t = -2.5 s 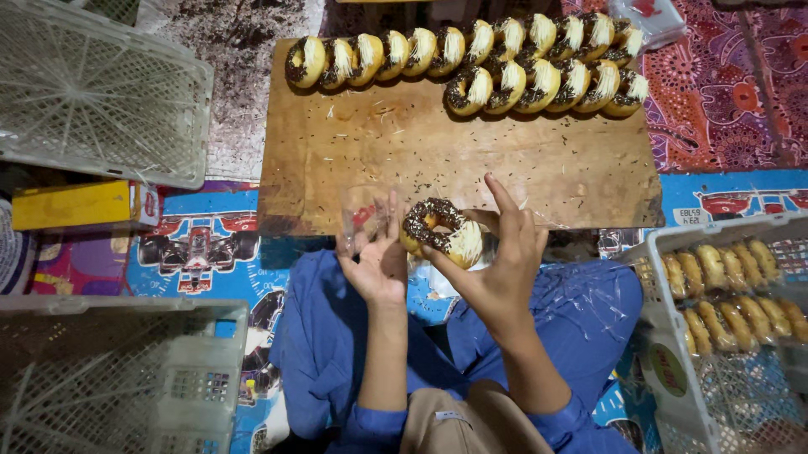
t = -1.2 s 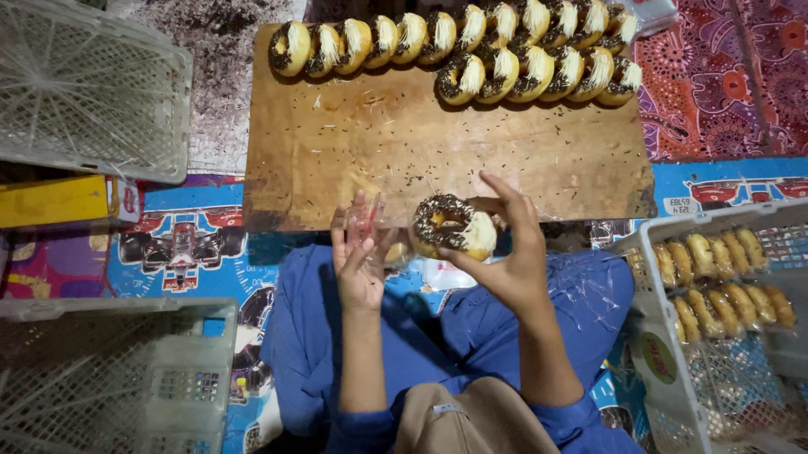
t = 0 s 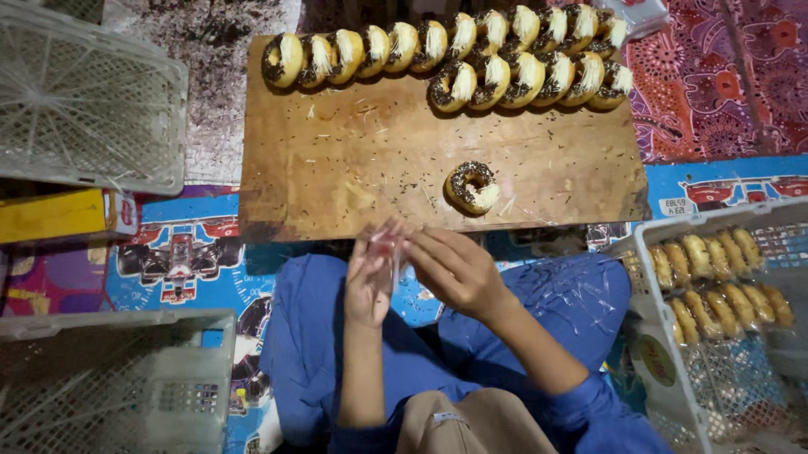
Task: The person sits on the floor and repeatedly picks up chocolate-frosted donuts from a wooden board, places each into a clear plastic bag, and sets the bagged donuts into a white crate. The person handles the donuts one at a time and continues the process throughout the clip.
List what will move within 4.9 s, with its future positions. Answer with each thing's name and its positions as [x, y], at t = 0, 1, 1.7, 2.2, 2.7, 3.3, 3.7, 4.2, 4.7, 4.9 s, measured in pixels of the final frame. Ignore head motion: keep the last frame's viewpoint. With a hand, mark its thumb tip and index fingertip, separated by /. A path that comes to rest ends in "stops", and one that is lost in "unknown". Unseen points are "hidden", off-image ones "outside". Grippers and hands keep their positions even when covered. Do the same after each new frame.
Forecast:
chocolate and cheese donut: [471, 188] [471, 188] [425, 256] [407, 252] [385, 258] [452, 355] [446, 340] [390, 260] [404, 316] [404, 322]
clear plastic bag with red logo: [384, 253] [394, 256] [374, 228] [396, 248] [382, 257] [452, 344] [450, 339] [389, 262] [403, 315] [404, 321]
left hand: [378, 260]/[372, 223] [365, 237]/[377, 221] [341, 233]/[356, 198] [381, 260]/[393, 198] [383, 278]/[396, 211] [437, 308]/[444, 309] [437, 316]/[433, 316] [388, 288]/[372, 256] [375, 280]/[380, 282] [363, 282]/[365, 293]
right hand: [426, 264]/[422, 250] [410, 298]/[408, 261] [422, 281]/[473, 220] [414, 284]/[468, 222] [402, 296]/[435, 243] [440, 300]/[441, 282] [456, 319]/[444, 297] [471, 305]/[472, 250] [417, 298]/[404, 278] [418, 265]/[413, 281]

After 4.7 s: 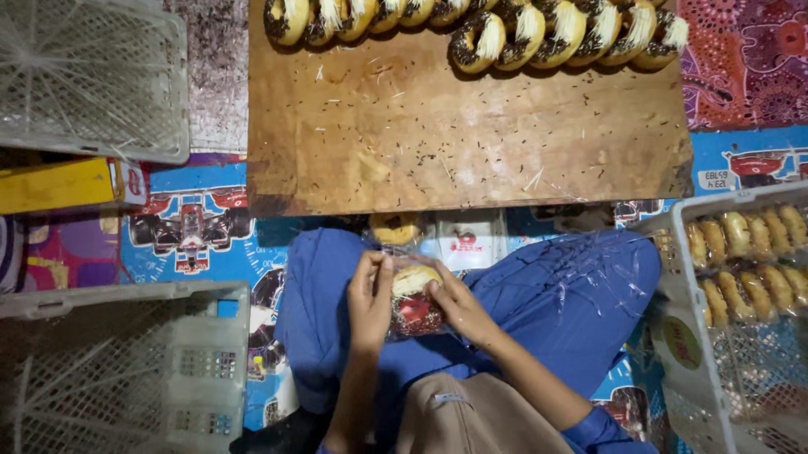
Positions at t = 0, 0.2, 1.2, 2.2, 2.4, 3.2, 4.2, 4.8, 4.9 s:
chocolate and cheese donut: [415, 298] [415, 301] [394, 236] [576, 375] [576, 386] [700, 352] [723, 371] stops
clear plastic bag with red logo: [414, 295] [415, 299] [394, 239] [573, 375] [571, 385] [699, 352] [726, 374] stops
stack of bagged donuts: [394, 228] [394, 228] [394, 245] [594, 343] [590, 352] [717, 343] [743, 358] stops
left hand: [385, 261]/[391, 263] [373, 261]/[375, 272] [370, 247]/[362, 254] [556, 403]/[584, 305] [555, 414]/[610, 371] [614, 267]/[594, 204] [232, 329]/[229, 322] [247, 328]/[239, 312] [299, 300]/[291, 283]
right hand: [430, 280]/[416, 257] [431, 243]/[426, 259] [393, 243]/[408, 228] [558, 391]/[605, 331] [563, 399]/[606, 345] [678, 356]/[716, 324] [471, 234]/[468, 219] [458, 232]/[458, 214] [465, 241]/[460, 226]

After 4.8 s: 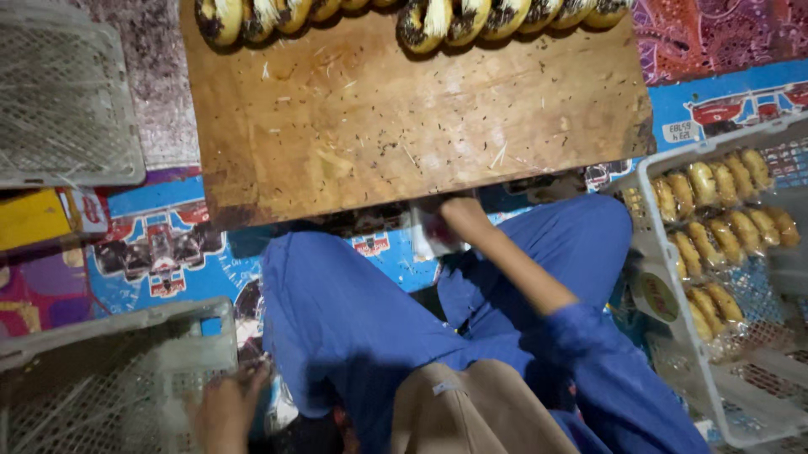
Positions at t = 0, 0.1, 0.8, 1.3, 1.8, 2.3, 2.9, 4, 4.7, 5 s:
chocolate and cheese donut: [424, 24] [424, 24] [424, 24] [406, 93] [378, 227] [426, 278] [461, 345] [382, 320] [383, 239] [398, 235]
clear plastic bag with red logo: [436, 231] [440, 230] [394, 185] [307, 182] [370, 229] [424, 286] [461, 346] [383, 317] [383, 241] [401, 234]
left hand: [230, 361]/[219, 347] [279, 327]/[268, 311] [351, 171]/[372, 162] [266, 190]/[299, 152] [343, 223]/[347, 179] [386, 243]/[387, 226] [435, 298]/[430, 301] [335, 277]/[348, 283] [358, 243]/[352, 247] [390, 229]/[379, 222]
right hand: [435, 228]/[433, 210] [443, 237]/[435, 223] [399, 257]/[380, 197] [402, 118]/[419, 37] [386, 263]/[408, 184] [436, 283]/[429, 275] [462, 319]/[445, 301] [400, 252]/[395, 263] [448, 230]/[442, 205] [453, 227]/[437, 199]

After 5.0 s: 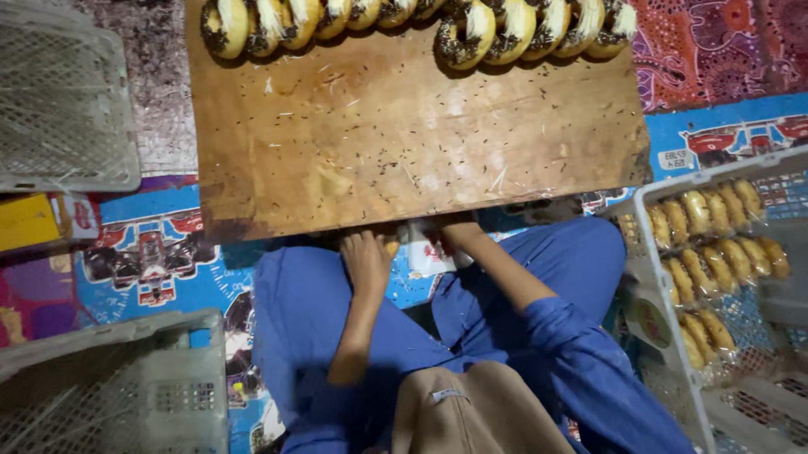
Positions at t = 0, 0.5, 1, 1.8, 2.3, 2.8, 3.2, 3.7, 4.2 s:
chocolate and cheese donut: [390, 246] [371, 253] stops
chocolate and cheese donut: [465, 35] [465, 35] [453, 49] [377, 249] [445, 364] [440, 359] [380, 290] [364, 337] [341, 328]
clear plastic bag with red logo: [393, 246] [372, 254] stops
clear plastic bag with red logo: [436, 246] [455, 235] [292, 230] [376, 244] [444, 359] [451, 345] [379, 290] [365, 329] [343, 330]
left hand: [382, 240]/[371, 233] [481, 290]/[456, 243] [246, 233]/[270, 207] [344, 253]/[356, 201] [417, 306]/[432, 299] [415, 329]/[416, 323] [411, 358]/[333, 326] [319, 297]/[328, 308] [310, 343]/[310, 353]
right hand: [445, 239]/[430, 211] [470, 260]/[466, 209] [448, 83]/outside [392, 288]/[423, 223] [426, 313]/[423, 295] [476, 293]/[472, 280] [409, 308]/[422, 264] [374, 269]/[371, 280] [380, 330]/[385, 332]

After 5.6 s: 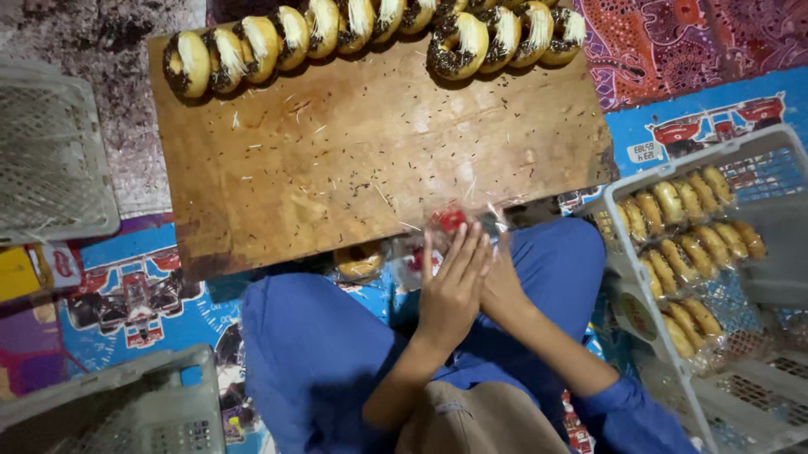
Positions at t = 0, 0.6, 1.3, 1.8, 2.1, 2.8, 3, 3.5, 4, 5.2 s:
chocolate and cheese donut: [458, 45] [458, 45] [421, 160] [401, 297] [380, 342] [370, 307] [435, 404] [446, 395] [344, 350] [324, 294]
clear plastic bag with red logo: [454, 230] [312, 219] [319, 200] [353, 291] [329, 406] [367, 324] [441, 422] [449, 410] [339, 363] [324, 296]
left hand: [486, 278]/[495, 246] [265, 214]/[275, 208] [291, 194]/[309, 182] [323, 246]/[314, 218] [346, 367]/[283, 261] [367, 276]/[393, 243] [381, 321]/[377, 297] [414, 352]/[406, 356] [372, 422]/[270, 420] [309, 308]/[302, 316]
right hand: [460, 267]/[450, 237] [446, 183]/[446, 180] [428, 194]/[442, 128] [411, 304]/[418, 254] [384, 343]/[406, 282] [409, 346]/[407, 350] [423, 338]/[414, 327] [450, 348]/[425, 330] [362, 347]/[358, 301] [399, 266]/[398, 265]

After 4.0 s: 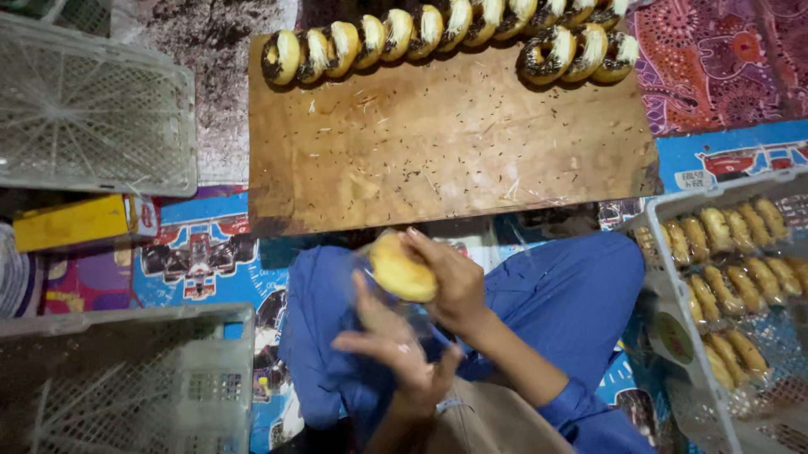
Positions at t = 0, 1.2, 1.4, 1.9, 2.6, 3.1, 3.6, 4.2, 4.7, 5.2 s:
chocolate and cheese donut: [403, 267] [378, 252] [396, 231] stops
chocolate and cheese donut: [545, 55] [545, 55] [545, 55] [545, 55] [545, 55] [515, 104] [447, 211] [467, 305] [467, 311] [417, 256]
clear plastic bag with red logo: [400, 271] [377, 253] [397, 232] stops
clear plastic bag with red logo: hidden hidden [453, 254] [493, 287] [436, 178] [391, 171] [437, 204] [467, 302] [467, 313] [415, 261]
left hand: [417, 333]/[333, 311] [357, 269]/[350, 275] [380, 238]/[361, 232] [496, 251]/[491, 253] [393, 166]/[410, 162] [350, 165]/[377, 148] [412, 203]/[417, 159] [451, 261]/[454, 249] [444, 291]/[441, 295] [417, 306]/[366, 263]
right hand: [409, 291]/[415, 245] [445, 248]/[444, 248] [459, 231]/[458, 209] [507, 286]/[504, 275] [485, 202]/[464, 182] [510, 140]/[546, 54] [450, 246]/[486, 179] [457, 273]/[453, 255] [472, 290]/[461, 271] [426, 283]/[432, 227]

